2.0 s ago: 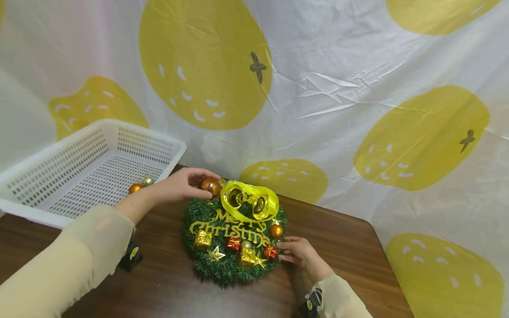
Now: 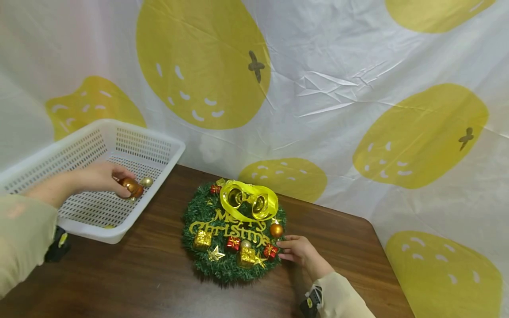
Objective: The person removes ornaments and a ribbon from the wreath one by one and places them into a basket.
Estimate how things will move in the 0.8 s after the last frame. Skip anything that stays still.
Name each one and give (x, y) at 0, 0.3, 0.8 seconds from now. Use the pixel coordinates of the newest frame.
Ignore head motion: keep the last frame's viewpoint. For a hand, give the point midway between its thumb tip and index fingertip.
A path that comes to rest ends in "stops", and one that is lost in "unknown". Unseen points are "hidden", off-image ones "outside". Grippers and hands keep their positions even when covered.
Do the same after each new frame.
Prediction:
large shiny bronze ball ornament: (129, 186) (125, 203) (124, 209)
left hand: (144, 187) (136, 202) (152, 186)

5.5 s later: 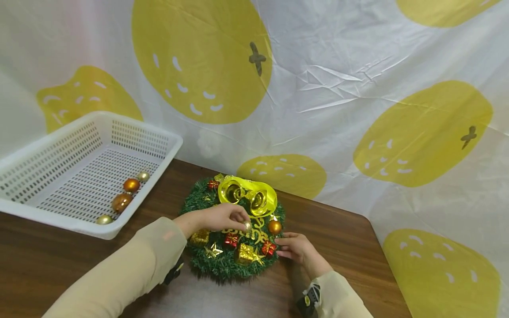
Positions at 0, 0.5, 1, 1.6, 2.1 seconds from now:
small gold ball ornament: (247, 227) (246, 219) (243, 211) (234, 198) (221, 186)
left hand: (252, 223) (251, 216) (248, 207) (240, 193) (228, 182)

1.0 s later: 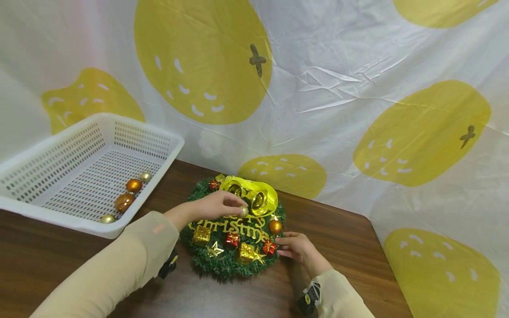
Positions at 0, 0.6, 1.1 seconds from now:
small gold ball ornament: (243, 210) (235, 197) (222, 186)
left hand: (249, 206) (241, 193) (229, 182)

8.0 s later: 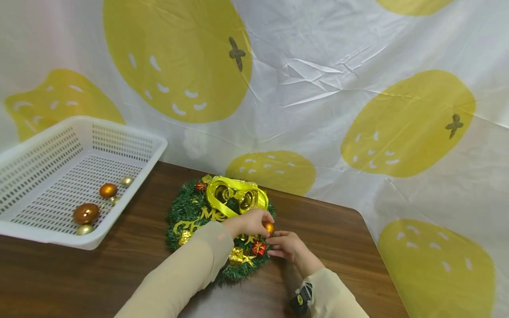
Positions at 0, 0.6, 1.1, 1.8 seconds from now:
orange ball ornament: (269, 227) (269, 217) (267, 208) (257, 195)
left hand: (273, 225) (276, 215) (273, 205) (264, 192)

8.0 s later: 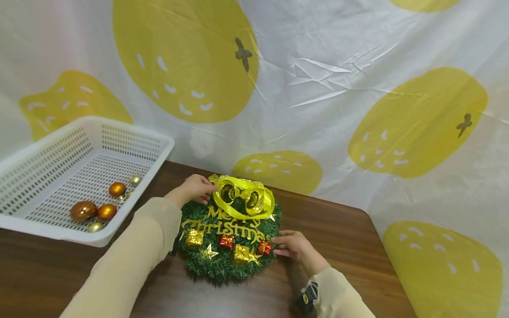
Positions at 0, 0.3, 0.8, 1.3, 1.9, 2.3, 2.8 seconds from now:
left hand: (221, 186) (222, 188) (219, 187) (214, 182) (212, 174) (208, 168) (212, 163)

